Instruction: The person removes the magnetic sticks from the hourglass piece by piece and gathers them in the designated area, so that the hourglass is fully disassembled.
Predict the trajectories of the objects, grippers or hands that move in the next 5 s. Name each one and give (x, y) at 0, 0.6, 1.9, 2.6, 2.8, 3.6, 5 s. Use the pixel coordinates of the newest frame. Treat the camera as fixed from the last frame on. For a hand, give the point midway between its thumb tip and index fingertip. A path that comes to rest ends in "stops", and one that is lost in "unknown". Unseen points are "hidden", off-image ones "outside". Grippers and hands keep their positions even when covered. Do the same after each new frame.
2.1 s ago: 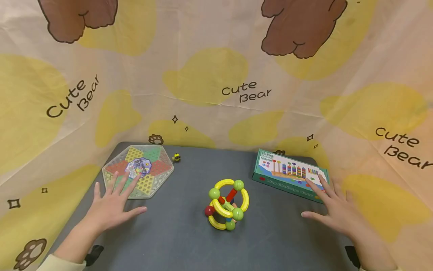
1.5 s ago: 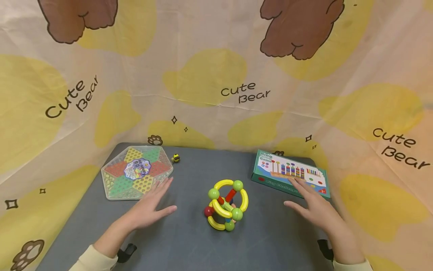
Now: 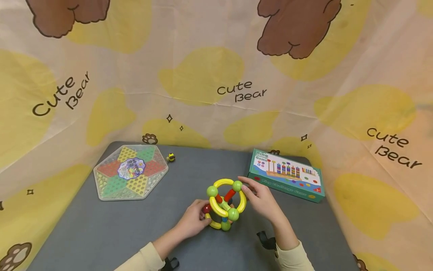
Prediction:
yellow curved magnetic stick: (216, 208) (217, 201) (219, 195) (220, 195) (220, 196) (217, 196) (215, 194)
green magnetic ball: (212, 191) (218, 184) (224, 181) stops
yellow curved magnetic stick: (223, 181) (232, 179) (238, 180) stops
left hand: (209, 212) (212, 205) (216, 207) (215, 185) (217, 185) (219, 189) (216, 194)
right hand: (237, 183) (241, 187) (247, 188) stops

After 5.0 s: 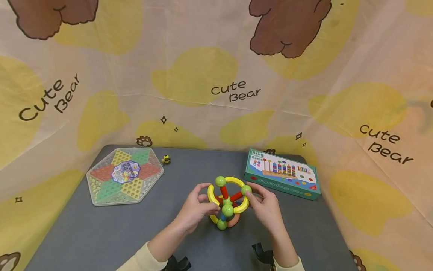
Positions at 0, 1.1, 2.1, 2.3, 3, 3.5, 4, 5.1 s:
yellow curved magnetic stick: (211, 195) (178, 196) (155, 211) stops
green magnetic ball: (228, 210) (228, 211) (228, 210) (228, 210) (228, 210) (228, 211) (229, 210) (222, 201)
left hand: (213, 195) (180, 197) (157, 213) (157, 214) (159, 212) (188, 205) (231, 214) (227, 199)

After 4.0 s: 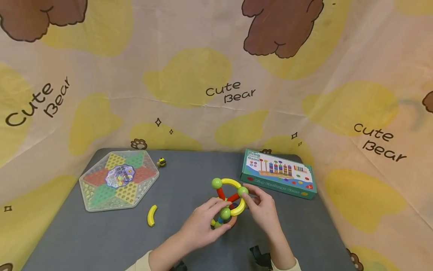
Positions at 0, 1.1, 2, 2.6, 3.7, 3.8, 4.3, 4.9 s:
green magnetic ball: (225, 213) (218, 204) (185, 178) (177, 178) (170, 180) stops
left hand: (228, 216) (224, 202) (187, 179) (176, 178) (173, 174) (185, 181) (216, 206) (231, 211)

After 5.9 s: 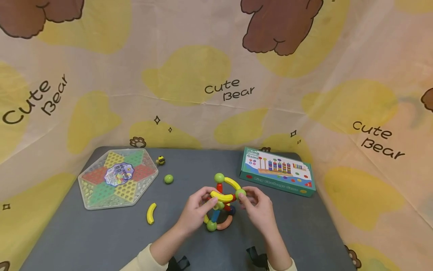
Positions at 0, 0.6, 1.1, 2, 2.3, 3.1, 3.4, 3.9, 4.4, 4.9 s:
yellow curved magnetic stick: (221, 197) (196, 207) (196, 207) (180, 207) (161, 205) (157, 212) stops
green magnetic ball: (219, 178) (220, 178) (221, 179) (221, 179) (221, 179) (221, 179) (220, 180) (225, 181) (232, 181) (237, 186)
yellow curved magnetic stick: (233, 182) (232, 185) (232, 184) (232, 184) (232, 184) (232, 184) (231, 185) (235, 188) (236, 194) (233, 204)
left hand: (216, 196) (193, 204) (193, 200) (181, 207) (162, 206) (169, 203) (202, 218) (206, 214) (202, 207) (206, 203)
right hand: (238, 193) (237, 183) (233, 184) stops

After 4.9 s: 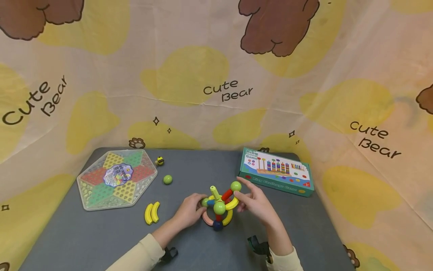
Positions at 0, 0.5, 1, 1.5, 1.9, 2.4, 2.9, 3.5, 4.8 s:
green magnetic ball: (236, 186) (219, 210) (218, 204) (217, 203) (217, 202) (215, 201) (207, 185) (191, 174) (175, 177)
left hand: (205, 204) (214, 197) (219, 208) (221, 206) (221, 204) (220, 203) (211, 185) (192, 176) (176, 177)

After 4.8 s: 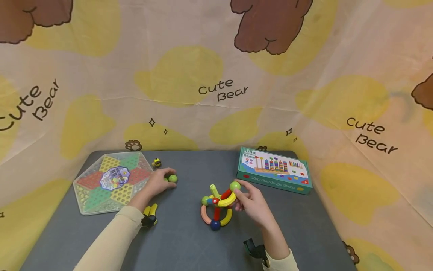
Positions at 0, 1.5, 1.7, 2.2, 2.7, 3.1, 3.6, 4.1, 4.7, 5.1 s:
yellow curved magnetic stick: (228, 201) (226, 202) (224, 200) (220, 197) (221, 198) (222, 198) (195, 186) (185, 196) (178, 195) (163, 205)
left hand: (173, 178) (204, 213) (204, 204) (207, 193) (213, 197) (211, 196) (190, 179) (189, 195) (180, 196) (165, 206)

